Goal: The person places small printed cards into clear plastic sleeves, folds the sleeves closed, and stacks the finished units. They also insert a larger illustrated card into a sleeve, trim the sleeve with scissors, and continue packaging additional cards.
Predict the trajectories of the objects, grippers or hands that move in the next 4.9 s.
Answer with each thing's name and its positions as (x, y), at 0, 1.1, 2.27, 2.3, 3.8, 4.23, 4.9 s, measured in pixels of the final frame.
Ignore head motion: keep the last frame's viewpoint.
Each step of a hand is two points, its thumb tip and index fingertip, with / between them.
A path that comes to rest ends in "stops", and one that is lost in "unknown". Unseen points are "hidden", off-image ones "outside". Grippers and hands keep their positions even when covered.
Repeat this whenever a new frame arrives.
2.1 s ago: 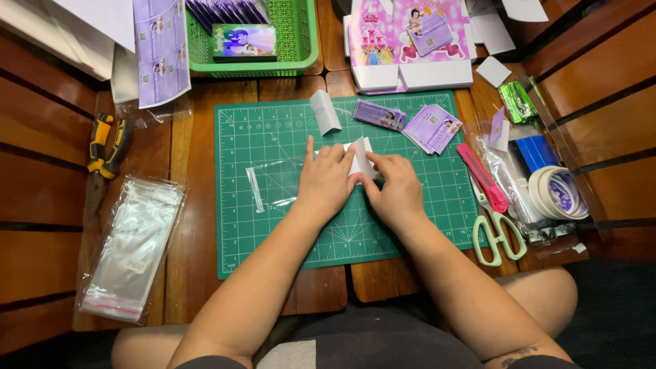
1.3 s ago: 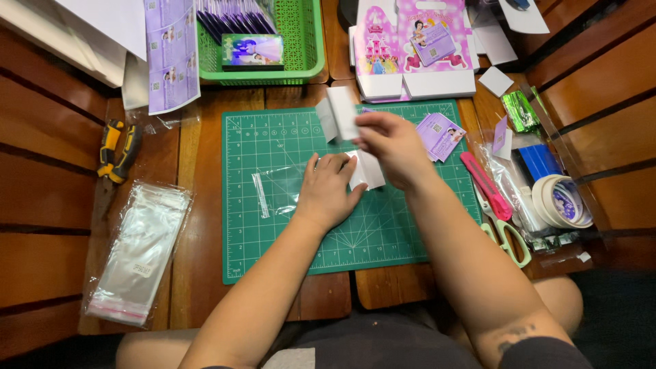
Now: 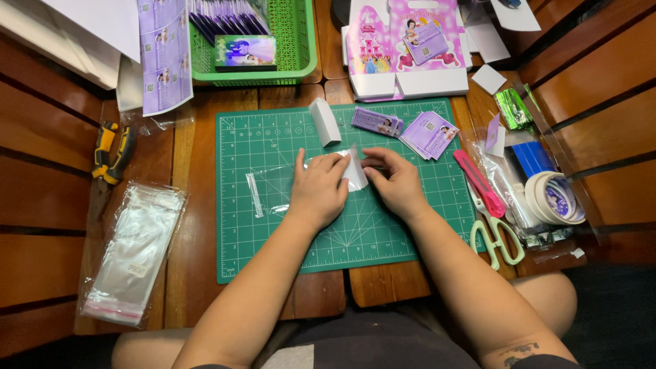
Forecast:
left hand: (348, 180)/(349, 158) (334, 174)/(331, 172) (346, 182)/(341, 162) (346, 183)/(340, 162) (358, 176)/(337, 158) (353, 162)/(332, 147) (347, 152)/(330, 144)
right hand: (367, 171)/(364, 148) (351, 179)/(346, 173) (350, 179)/(346, 176) (350, 179)/(346, 176) (355, 186)/(372, 165) (354, 189)/(373, 168) (349, 177)/(367, 155)

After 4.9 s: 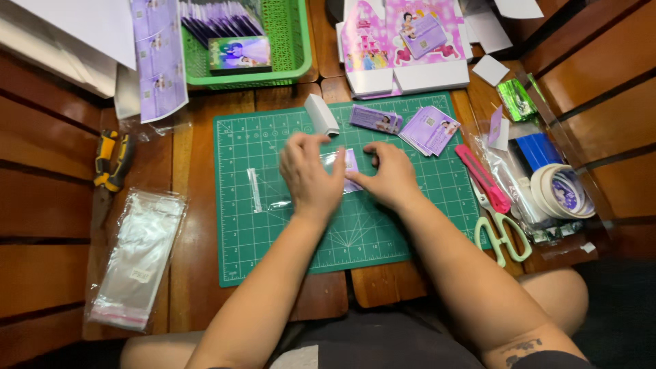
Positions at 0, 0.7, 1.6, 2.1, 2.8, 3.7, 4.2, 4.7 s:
clear plastic sleeve: (281, 186) (300, 186) (323, 186) (340, 190) (340, 192) stops
folded purple header card: (350, 170) (347, 171) (325, 234) (334, 227) stops
left hand: (344, 151)/(326, 144) (355, 217)/(352, 211) (307, 158)/(306, 148) (347, 164)/(341, 151) stops
right hand: (348, 176)/(365, 153) (343, 181)/(349, 148) (328, 232)/(319, 229) (277, 62)/(275, 55) (255, 63)/(261, 41) (251, 51)/(250, 32) (261, 35)/(267, 34) (256, 71)/(257, 38)

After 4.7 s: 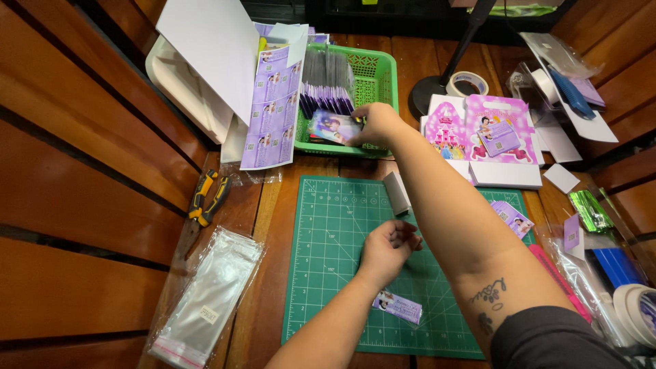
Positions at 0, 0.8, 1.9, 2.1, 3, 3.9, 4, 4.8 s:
clear plastic sleeve: (410, 272) (411, 271) (402, 286) (406, 281) (408, 261) stops
holographic illustrated card: (337, 128) (337, 119) (435, 243) (444, 249) (489, 222) (441, 209) (443, 213) (418, 247)
right hand: (348, 143)/(353, 117) (356, 126)/(357, 129) (458, 229)/(466, 222) (455, 240)/(469, 220) (503, 213)/(522, 217) (456, 202)/(465, 181) (454, 203)/(461, 183) (427, 230)/(423, 214)

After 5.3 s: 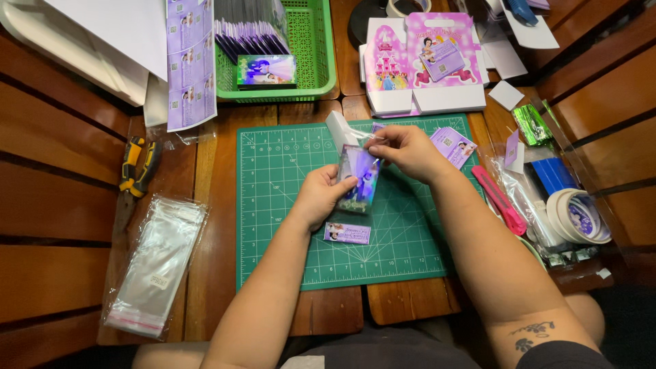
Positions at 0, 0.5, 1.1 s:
right hand: (367, 151)/(365, 141) (360, 163)/(357, 149) (360, 168)/(356, 151)

